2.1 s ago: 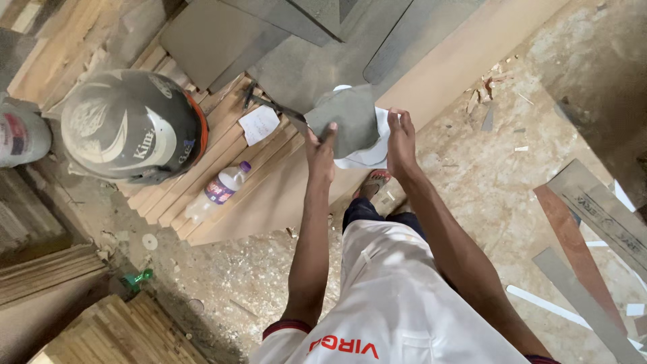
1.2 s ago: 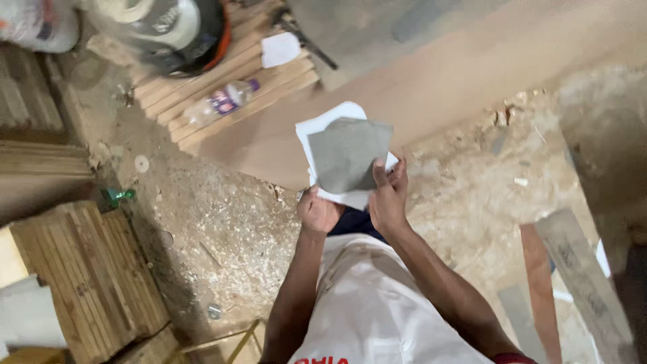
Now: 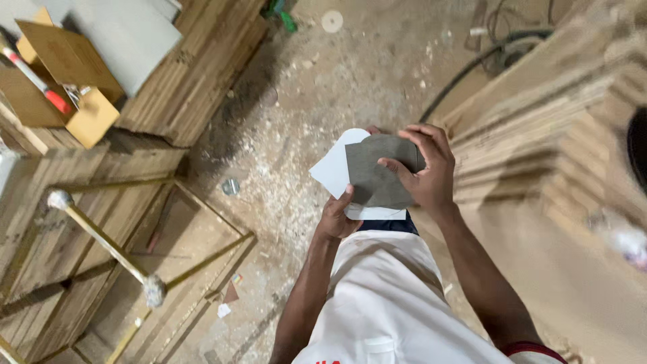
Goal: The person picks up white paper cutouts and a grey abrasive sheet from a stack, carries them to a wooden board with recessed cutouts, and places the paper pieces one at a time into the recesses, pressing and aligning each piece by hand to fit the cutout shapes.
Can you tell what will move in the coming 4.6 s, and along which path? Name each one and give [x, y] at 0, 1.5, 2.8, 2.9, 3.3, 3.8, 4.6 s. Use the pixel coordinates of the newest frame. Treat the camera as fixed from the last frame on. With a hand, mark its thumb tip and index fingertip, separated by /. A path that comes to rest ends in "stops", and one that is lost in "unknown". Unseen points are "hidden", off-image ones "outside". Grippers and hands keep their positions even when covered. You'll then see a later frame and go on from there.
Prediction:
grey abrasive sheets: [382, 171] outside outside outside outside outside outside
stack of white paper cutouts: [339, 170] outside outside outside outside outside outside
left hand: [349, 187]/[360, 174] outside outside outside outside outside outside
right hand: [381, 162]/[403, 133] outside outside outside outside outside outside

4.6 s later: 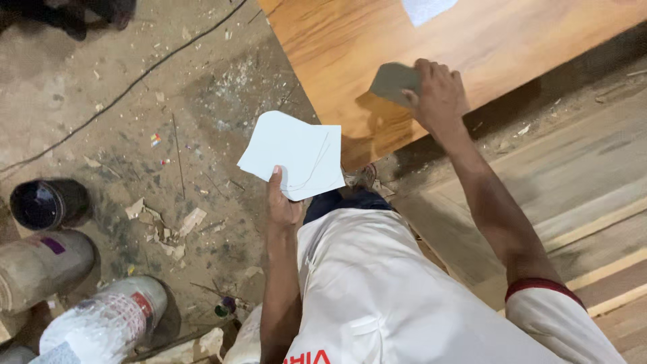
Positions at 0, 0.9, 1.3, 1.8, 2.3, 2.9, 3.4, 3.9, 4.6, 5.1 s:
grey abrasive sheets: [395, 83] [392, 58] stops
stack of white paper cutouts: [293, 154] [354, 164] [358, 159] [359, 155] [337, 126] [337, 121] [328, 111] [347, 109] [359, 95] [350, 98]
left hand: [277, 169]/[289, 151] [327, 160]/[348, 165] [348, 166]/[352, 158] [346, 166]/[348, 152] [316, 141]/[327, 132] [314, 140]/[320, 123] [313, 132]/[323, 120] [335, 140]/[331, 125] [351, 142]/[349, 129] [343, 140]/[346, 143]
right hand: [407, 95]/[420, 68] [349, 155]/[344, 130] [359, 152]/[357, 125] [368, 147]/[371, 118] [385, 139]/[382, 131] [441, 94]/[437, 89] [404, 130]/[405, 131] [380, 128]/[385, 131] [392, 109]/[393, 109] [386, 109]/[385, 111]

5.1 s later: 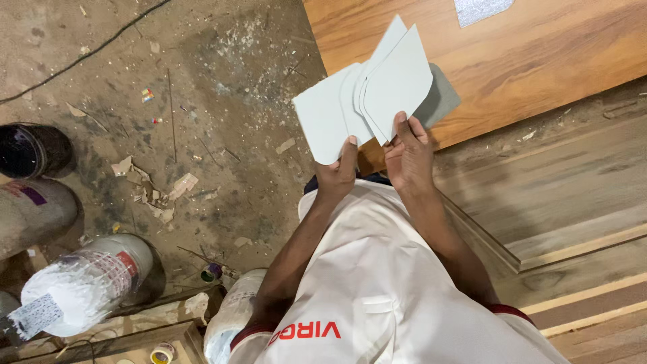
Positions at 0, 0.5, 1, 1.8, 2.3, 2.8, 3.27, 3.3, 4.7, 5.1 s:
stack of white paper cutouts: [366, 96] [346, 93] [353, 81] [354, 126] [366, 125] [375, 112] [355, 136] [353, 137] [362, 153] [373, 164]
left hand: [353, 140]/[355, 143] [347, 134]/[351, 129] [306, 125]/[303, 112] [344, 128]/[340, 89] [334, 120]/[354, 141] [319, 132]/[343, 128] [334, 146]/[345, 99] [340, 142]/[345, 96] [334, 160]/[366, 110] [372, 178]/[386, 131]
right hand: [403, 114]/[400, 114] [377, 111]/[368, 110] [403, 97]/[399, 93] [381, 133]/[374, 126] [403, 122]/[396, 112] [410, 115]/[402, 114] [386, 131]/[381, 129] [384, 133]/[379, 131] [358, 185]/[393, 112] [363, 199]/[392, 121]

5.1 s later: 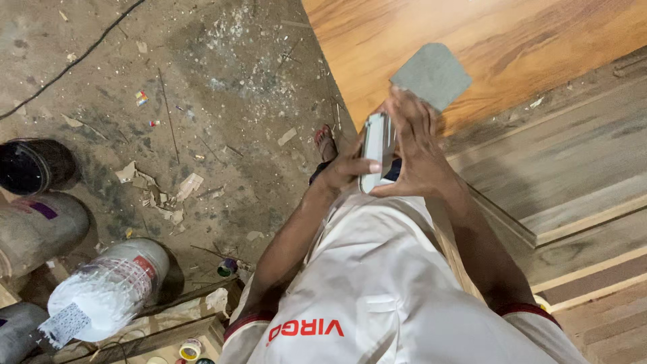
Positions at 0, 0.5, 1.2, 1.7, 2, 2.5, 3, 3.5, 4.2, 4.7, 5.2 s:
stack of white paper cutouts: [375, 152] [452, 125] [545, 106] [546, 94] [507, 101] [496, 92] [553, 38] [602, 1] outside outside outside
left hand: [375, 168]/[387, 112] [465, 148]/[448, 70] [552, 146]/[525, 48] [551, 135]/[538, 34] [520, 124]/[503, 43] [499, 109]/[489, 34] [562, 49]/outside [610, 5]/outside outside outside outside
right hand: [366, 191]/[392, 102] [449, 166]/[460, 69] [537, 166]/[579, 57] [534, 158]/[584, 54] [499, 156]/[542, 60] [492, 144]/[538, 37] [551, 94]/outside [603, 56]/outside outside [584, 2]/outside outside

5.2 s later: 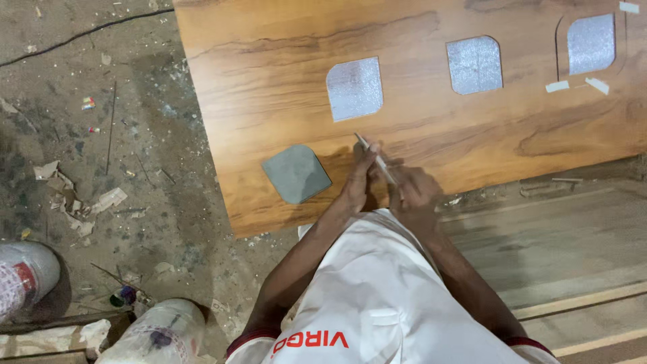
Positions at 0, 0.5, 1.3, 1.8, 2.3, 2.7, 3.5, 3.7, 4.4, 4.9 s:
stack of white paper cutouts: [378, 162] [383, 167] [371, 184] [368, 183] [374, 183] [370, 165] [390, 162] [386, 166] [383, 168] [386, 162]
left hand: [375, 148]/[375, 140] [362, 139]/[376, 147] [353, 154]/[360, 162] [364, 172]/[359, 166] [382, 164]/[378, 159] [362, 144]/[354, 139] [334, 152]/[327, 132] [309, 180]/[299, 164] [335, 188]/[329, 173] [355, 179]/[351, 163]
right hand: [394, 182]/[392, 170] [392, 177]/[393, 165] [380, 219]/[383, 161] [373, 212]/[384, 156] [378, 203]/[383, 149] [378, 211]/[397, 125] [388, 194]/[407, 131] [387, 190]/[398, 139] [393, 198]/[394, 146] [371, 187]/[403, 135]

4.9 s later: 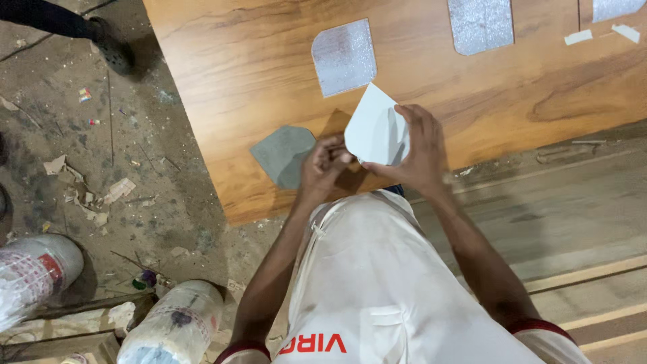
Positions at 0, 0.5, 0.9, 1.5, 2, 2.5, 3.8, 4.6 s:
single white paper cutout: [376, 126] [354, 134] [383, 133] [403, 134] [399, 114] [348, 34] stops
left hand: [349, 157]/[345, 140] [339, 137]/[335, 126] [372, 138]/[363, 126] [400, 140]/[379, 120] [386, 106]/[360, 86] [315, 91]/[305, 79] [332, 97]/[328, 73] [330, 100]/[328, 75]
right hand: [368, 165]/[399, 105] [395, 121]/[396, 111] [418, 168]/[394, 106] [463, 169]/[424, 118] [438, 135]/[399, 93] [392, 57]/[351, 12] [389, 55]/[347, 6] [381, 25]/[373, 6]

